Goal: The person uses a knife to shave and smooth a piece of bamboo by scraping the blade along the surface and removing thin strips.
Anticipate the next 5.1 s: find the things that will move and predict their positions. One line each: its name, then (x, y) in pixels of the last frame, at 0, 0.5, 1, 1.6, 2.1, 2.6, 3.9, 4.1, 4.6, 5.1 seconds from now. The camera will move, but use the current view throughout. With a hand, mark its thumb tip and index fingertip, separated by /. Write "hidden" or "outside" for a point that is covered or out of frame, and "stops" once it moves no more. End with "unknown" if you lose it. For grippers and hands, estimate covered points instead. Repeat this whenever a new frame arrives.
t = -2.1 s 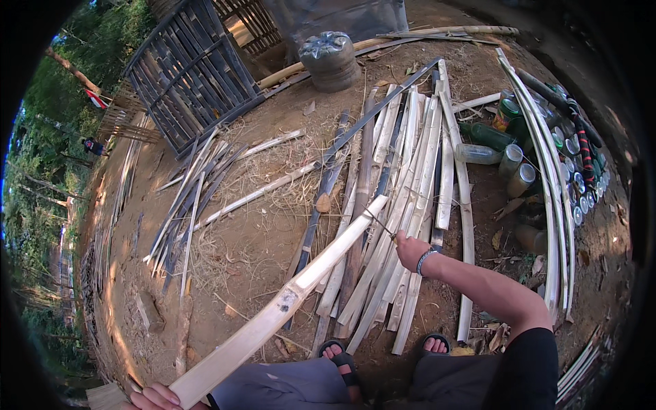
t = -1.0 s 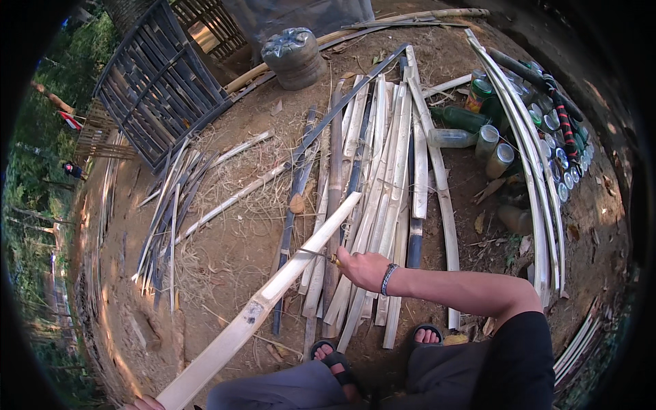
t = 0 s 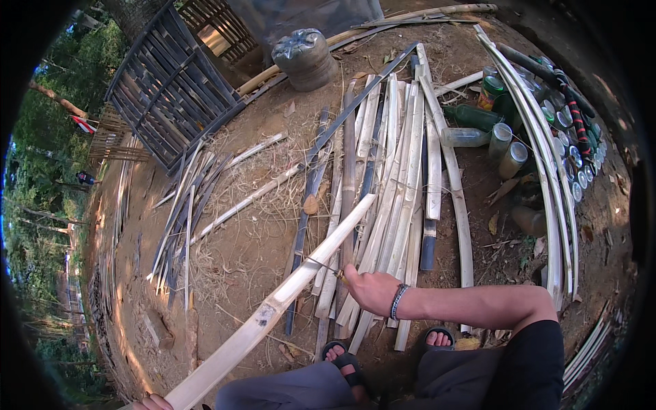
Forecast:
long split bamboo slat: (256, 326) (257, 325) (262, 331) (269, 338) (269, 339) (271, 338) (271, 341) (262, 340) (220, 332) (226, 341)
knife with yellow handle: (334, 272) (376, 228) (339, 259) (366, 229) (341, 248) (360, 233) (374, 237) (372, 242) (334, 253) (331, 262)
right hand: (365, 276)/(366, 269) (384, 252)/(386, 246) (365, 268)/(366, 261) (381, 253)/(383, 246) (373, 263)/(372, 255) (387, 246)/(384, 241) (394, 257)/(395, 248) (387, 265)/(392, 256) (350, 275)/(359, 265) (351, 281)/(353, 273)

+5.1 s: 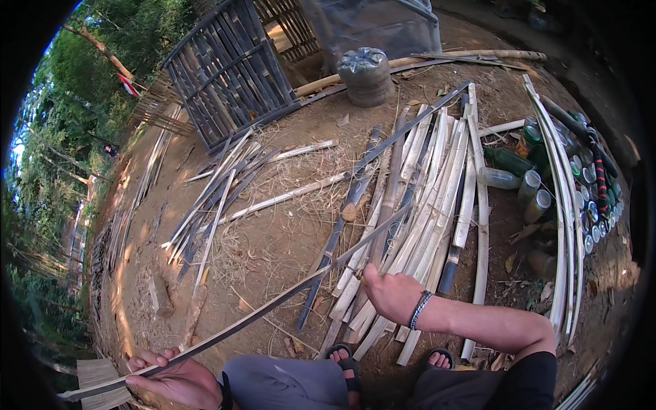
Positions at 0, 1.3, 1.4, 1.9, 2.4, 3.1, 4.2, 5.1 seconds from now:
long split bamboo slat: (256, 314) (270, 310) (277, 307) (280, 305) (285, 291) (285, 287) (264, 294) hidden
knife with yellow handle: (367, 262) (370, 275) (391, 241) (352, 269) (381, 249) (401, 225) (405, 219) outside
left hand: (129, 377)/(142, 362) (128, 395)/(138, 364) (126, 397)/(134, 366) (123, 399)/(126, 368) (121, 378)/(133, 356) (118, 373)/(129, 349) (125, 346)/(131, 326) unknown
right hand: (381, 283)/(384, 277) (392, 287)/(393, 279) (401, 271)/(402, 262) (385, 287)/(387, 280) (400, 267)/(399, 259) (404, 253)/(405, 247) (406, 237)/(412, 237) (305, 31)/(349, 11)

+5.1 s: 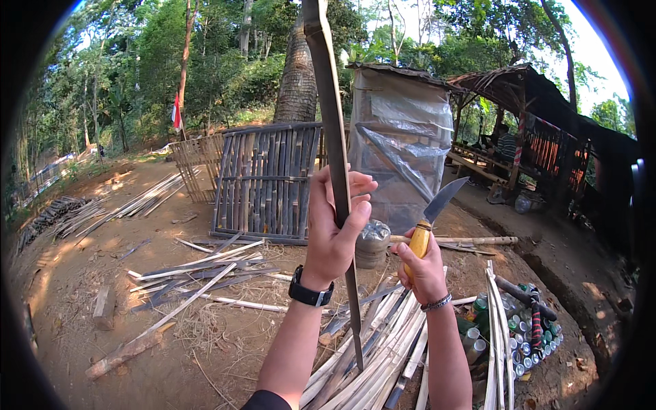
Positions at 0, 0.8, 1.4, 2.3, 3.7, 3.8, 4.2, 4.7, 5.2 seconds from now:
long split bamboo slat: (336, 154) (296, 138) (237, 174) (278, 188) (343, 293) (346, 293) (337, 295) (352, 295) (356, 296)
knife with yellow handle: (427, 219) (429, 207) (420, 203) (372, 238) (393, 276) (385, 290) (334, 336) (337, 331) (346, 322)
left hand: (359, 200)/(350, 166) (293, 183)/(337, 193) (279, 221)/(313, 209) (331, 246)/(337, 227) (288, 306)/(282, 294) (287, 307)/(285, 295) (277, 308)/(271, 307) (284, 319)/(286, 318) (293, 323)/(295, 323)
right hand: (402, 243)/(412, 236) (406, 221)/(411, 222) (390, 228)/(402, 224) (355, 274)/(365, 256) (376, 298)/(388, 293) (379, 309)/(384, 306) (338, 350)/(348, 343) (341, 344)/(354, 345) (345, 342)/(357, 340)

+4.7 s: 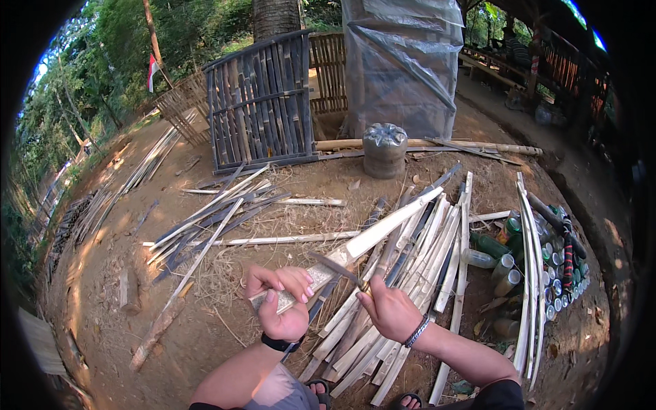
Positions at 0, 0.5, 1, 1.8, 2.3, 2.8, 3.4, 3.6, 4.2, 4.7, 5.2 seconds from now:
long split bamboo slat: (365, 240) (371, 242) (368, 244) (365, 245) (363, 242) (361, 245) (352, 245) (343, 249) (342, 250) (336, 251) (337, 250)
knife with yellow handle: (353, 278) (364, 265) (360, 263) (352, 278) (350, 280) (356, 275) (369, 261) (379, 261) stops
left hand: (270, 291)/(277, 285) (283, 295)/(289, 290) (277, 292)/(286, 289) (279, 295)/(284, 291) (280, 289)/(285, 288) (279, 287)/(283, 285) (287, 281)/(291, 281) (293, 277)/(298, 276) (296, 282)/(304, 283) (288, 276)/(297, 281) (288, 273)/(297, 279)
right hand: (358, 295)/(375, 293) (364, 291)/(379, 287) (365, 285)/(378, 280) (362, 293)/(374, 285) (362, 294)/(374, 287) (361, 292)/(371, 281) (369, 279)/(381, 268) (371, 287)/(383, 277) (377, 283)/(388, 276) stops

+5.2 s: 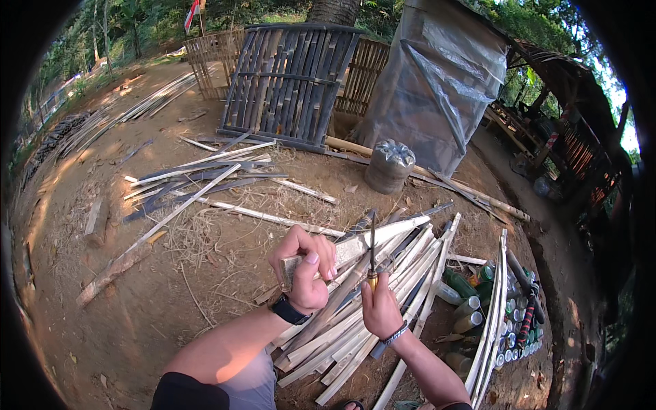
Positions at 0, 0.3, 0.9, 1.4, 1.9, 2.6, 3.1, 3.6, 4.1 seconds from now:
long split bamboo slat: (367, 240) (365, 242) (366, 240) (365, 239) (367, 236) (381, 249) (349, 280) (340, 278) (341, 277)
knife with yellow handle: (373, 262) (360, 268) (378, 259) (377, 259) (389, 252) (368, 274) (362, 282) (316, 303) (309, 311)
left hand: (315, 249)/(316, 257) (315, 253)/(315, 260) (315, 251)/(314, 259) (310, 249)/(309, 257) (311, 250)/(309, 258) (266, 276)/(270, 278) (161, 365)/(184, 368) (157, 367)/(179, 369) (153, 362)/(178, 368)
right hand: (365, 282)/(377, 278) (363, 282)/(376, 277) (372, 280)/(383, 275) (370, 279)/(382, 276) (381, 270)/(392, 270) (364, 286)/(372, 288) (355, 299)/(365, 299) (334, 316)/(344, 317) (329, 321)/(339, 322)

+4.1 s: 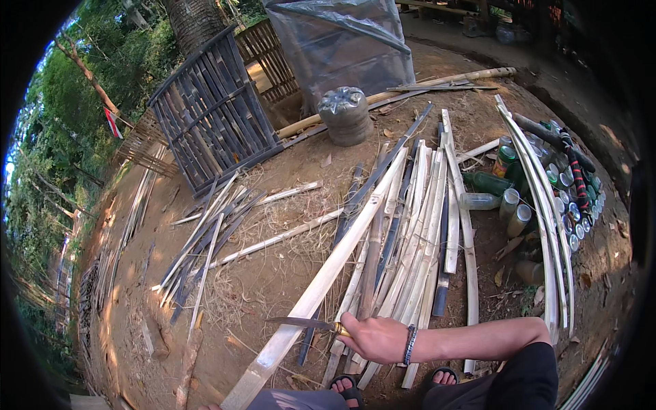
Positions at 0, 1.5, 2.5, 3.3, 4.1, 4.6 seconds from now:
long split bamboo slat: (323, 281) (325, 282) (330, 279) (321, 309) (326, 318) (326, 311)
knife with yellow handle: (321, 325) (354, 280) (371, 245) (319, 350) (371, 263) (339, 325)
right hand: (346, 325)/(361, 318) (363, 289)/(376, 287) (375, 254)/(388, 250) (347, 357)/(362, 338) (370, 294)/(389, 283) (363, 332)/(379, 316)

